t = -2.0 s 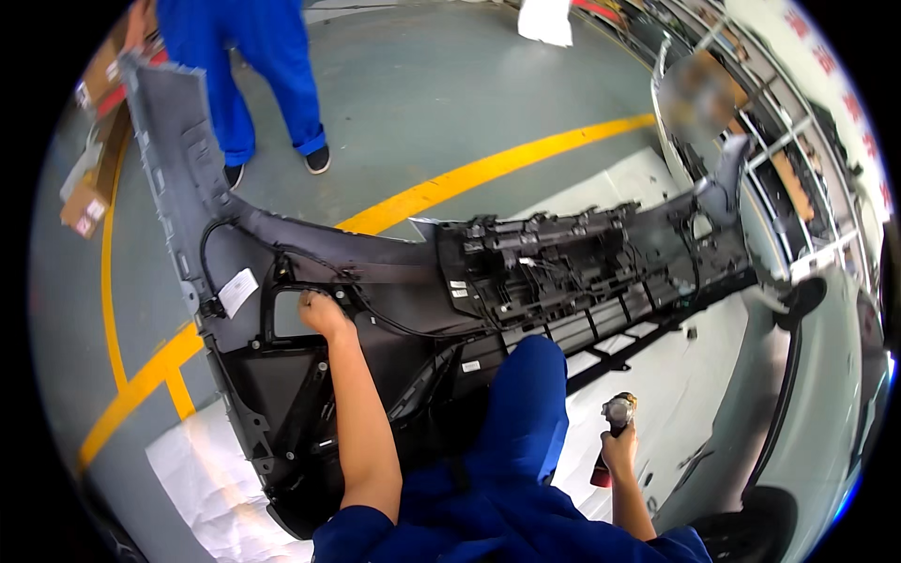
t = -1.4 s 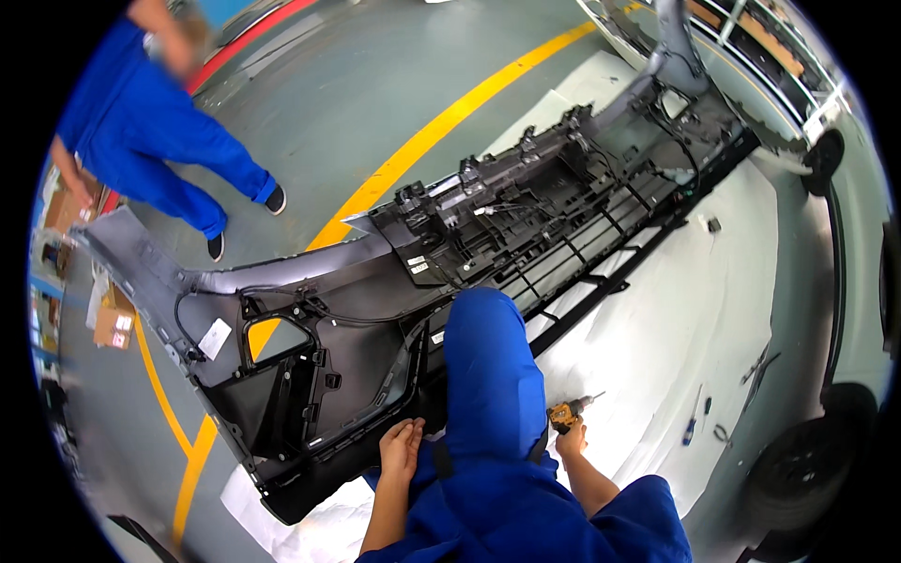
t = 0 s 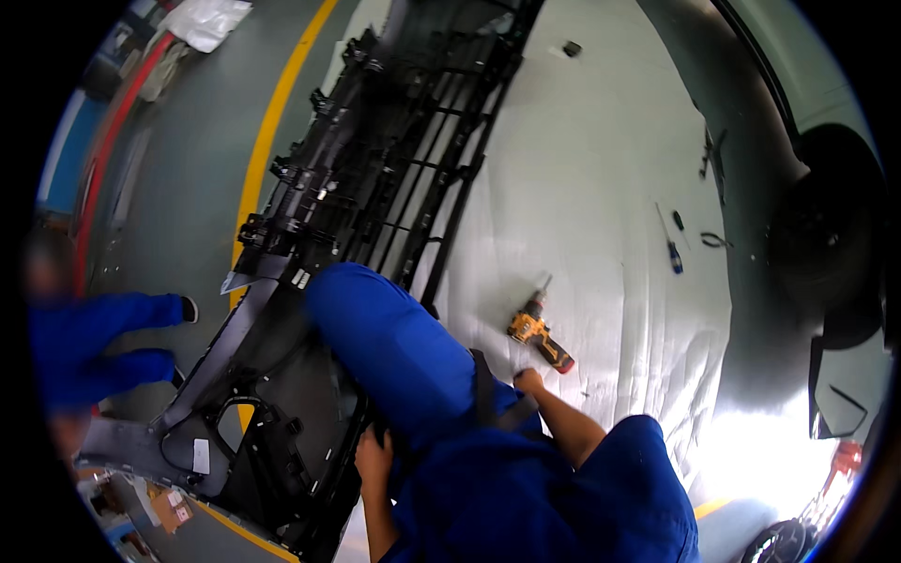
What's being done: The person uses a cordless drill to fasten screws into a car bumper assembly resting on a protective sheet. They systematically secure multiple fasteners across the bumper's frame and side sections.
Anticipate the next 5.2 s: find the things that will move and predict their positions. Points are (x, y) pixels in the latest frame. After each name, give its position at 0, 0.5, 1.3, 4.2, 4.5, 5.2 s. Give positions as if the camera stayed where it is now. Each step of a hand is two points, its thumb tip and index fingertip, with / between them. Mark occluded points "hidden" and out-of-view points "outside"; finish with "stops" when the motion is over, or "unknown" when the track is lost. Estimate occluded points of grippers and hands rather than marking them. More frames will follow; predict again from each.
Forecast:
left hand: (385, 436)/(371, 427) (388, 429)/(381, 418) outside unknown
right hand: (512, 379)/(513, 379) (536, 376)/(540, 375) (434, 282)/(444, 273) (546, 389)/(547, 377) (578, 399)/(581, 393) (513, 365)/(514, 355)

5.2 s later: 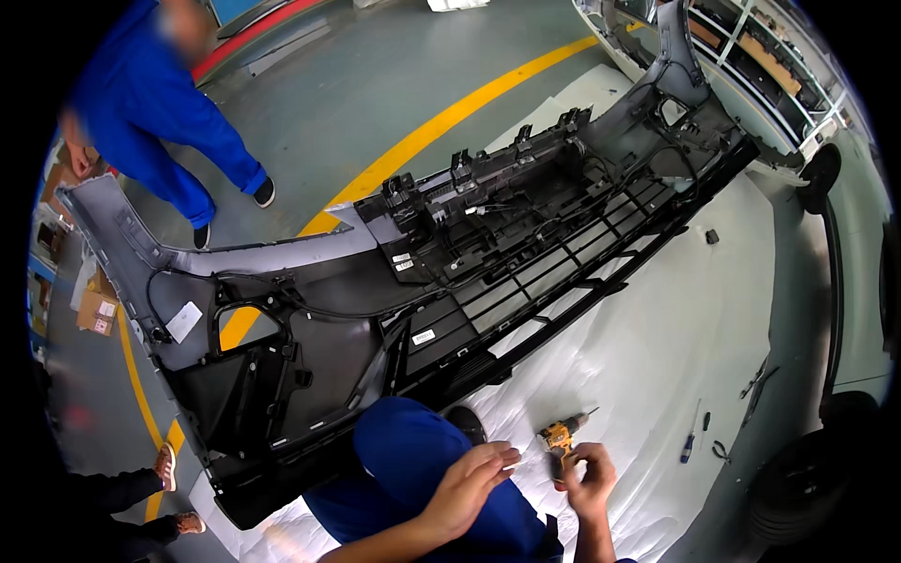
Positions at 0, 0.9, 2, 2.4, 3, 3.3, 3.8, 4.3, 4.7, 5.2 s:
yellow and black cordless drill: (559, 439) (574, 430) (480, 317) (468, 305) (472, 296) (458, 248) (439, 193) (437, 191) (429, 186) (423, 180)
left hand: (492, 460)/(508, 449) (376, 453)/(395, 449) (402, 275)/(411, 282) (392, 275)/(401, 280) (403, 266)/(413, 272) (411, 243)/(420, 247) (418, 214)/(423, 210) (418, 217)/(423, 213) (419, 226)/(423, 221) (418, 228)/(425, 228)
right hand: (565, 463)/(573, 456) (550, 453)/(574, 442) (476, 350)/(472, 327) (462, 336)/(459, 314) (468, 324)/(465, 303) (457, 274)/(451, 258) (440, 209)/(436, 203) (439, 206)/(435, 200) (430, 198)/(428, 195) (421, 194)/(422, 191)

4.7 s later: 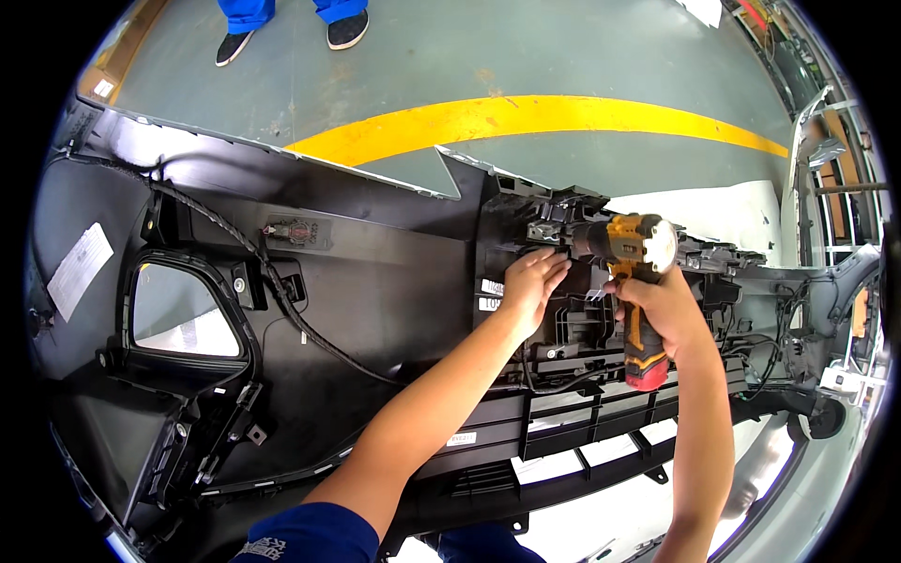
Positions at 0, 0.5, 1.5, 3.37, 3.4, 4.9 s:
yellow and black cordless drill: (635, 267) (634, 251) (623, 279) (613, 259) (614, 247) (620, 334)
left hand: (548, 259)/(554, 250) (545, 263)/(551, 265) (526, 247)/(529, 250) (523, 240)/(534, 237) (523, 242)/(532, 237) (539, 278)/(520, 233)
right hand: (624, 290)/(617, 270) (617, 273)/(614, 257) (611, 304)/(601, 274) (596, 285)/(593, 259) (598, 280)/(596, 256) (620, 367)/(625, 339)

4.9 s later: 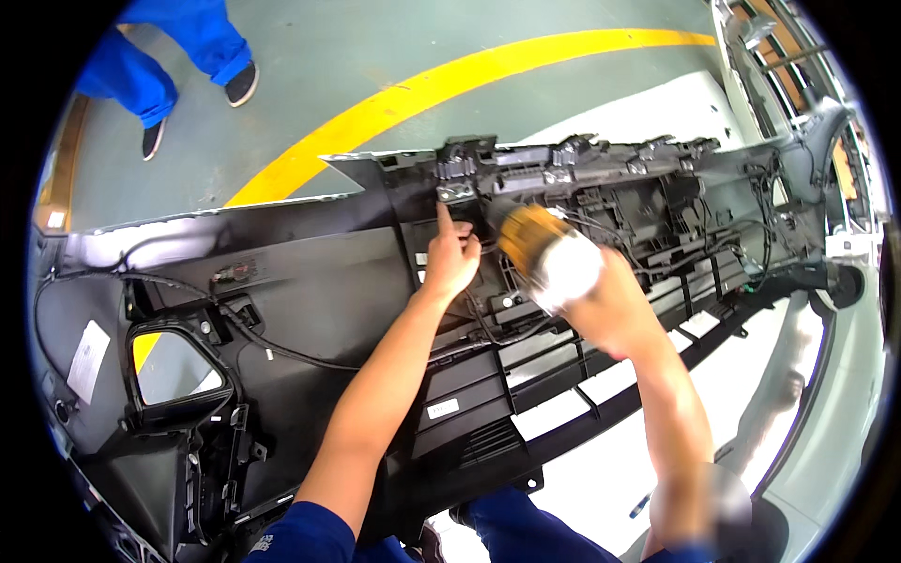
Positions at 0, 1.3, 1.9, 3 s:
yellow and black cordless drill: (549, 259) (593, 466) (602, 462) (597, 469)
left hand: (475, 236)/(444, 201) (396, 452)/(378, 427) (408, 468)/(385, 448) (415, 473)/(395, 448)
right hand: (561, 291)/(557, 262) (584, 470)/(599, 477) (599, 459)/(615, 463) (591, 468)/(605, 474)

